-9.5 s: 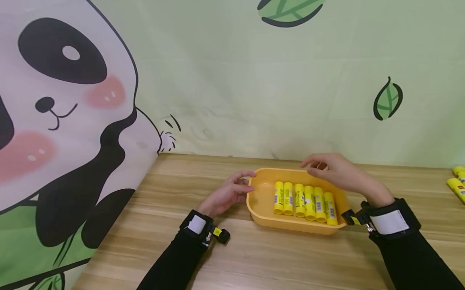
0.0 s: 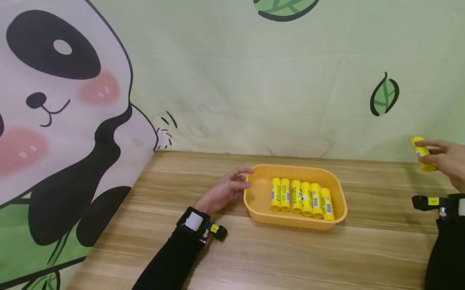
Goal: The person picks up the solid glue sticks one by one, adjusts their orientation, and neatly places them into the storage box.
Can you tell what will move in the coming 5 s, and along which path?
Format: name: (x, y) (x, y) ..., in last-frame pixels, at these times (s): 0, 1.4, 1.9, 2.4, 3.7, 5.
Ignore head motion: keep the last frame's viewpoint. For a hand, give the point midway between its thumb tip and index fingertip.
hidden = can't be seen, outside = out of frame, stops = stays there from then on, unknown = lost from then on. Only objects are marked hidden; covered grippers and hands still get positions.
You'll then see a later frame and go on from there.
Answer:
yellow glue stick: (424, 154) (370, 157) (374, 153) (374, 147) (342, 148) (295, 157)
right hand: (405, 148) (355, 155) (357, 152) (356, 144) (323, 148) (279, 159)

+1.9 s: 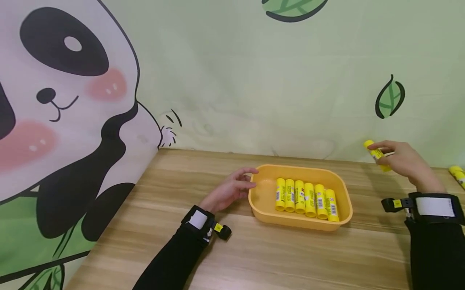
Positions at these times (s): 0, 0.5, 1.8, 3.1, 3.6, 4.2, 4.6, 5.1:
yellow glue stick: (378, 155) (379, 149) (346, 150) (299, 158) (286, 169) (280, 177) (276, 180) (275, 189)
right hand: (361, 154) (360, 146) (327, 149) (283, 160) (274, 171) (270, 179) (265, 183) (262, 186)

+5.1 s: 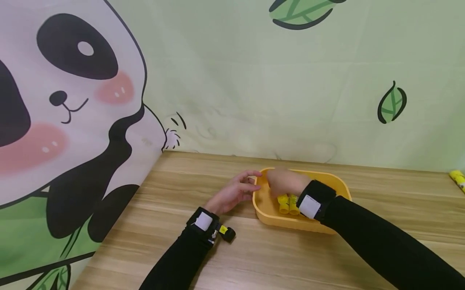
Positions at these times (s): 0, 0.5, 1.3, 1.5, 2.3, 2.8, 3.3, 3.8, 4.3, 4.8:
right hand: (266, 188) (263, 194) (264, 194) (264, 193) (266, 182) (283, 167) (303, 162) (325, 156) (342, 155) (347, 154)

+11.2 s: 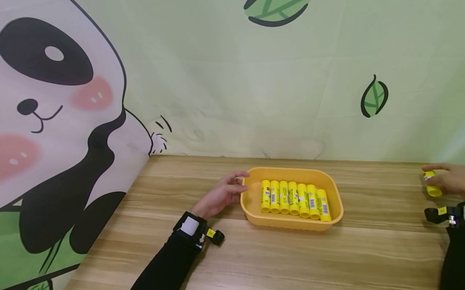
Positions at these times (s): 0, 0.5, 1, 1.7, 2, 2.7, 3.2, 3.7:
yellow glue stick: hidden hidden (396, 154) (382, 153) (371, 152) (359, 154) (350, 155) (347, 156)

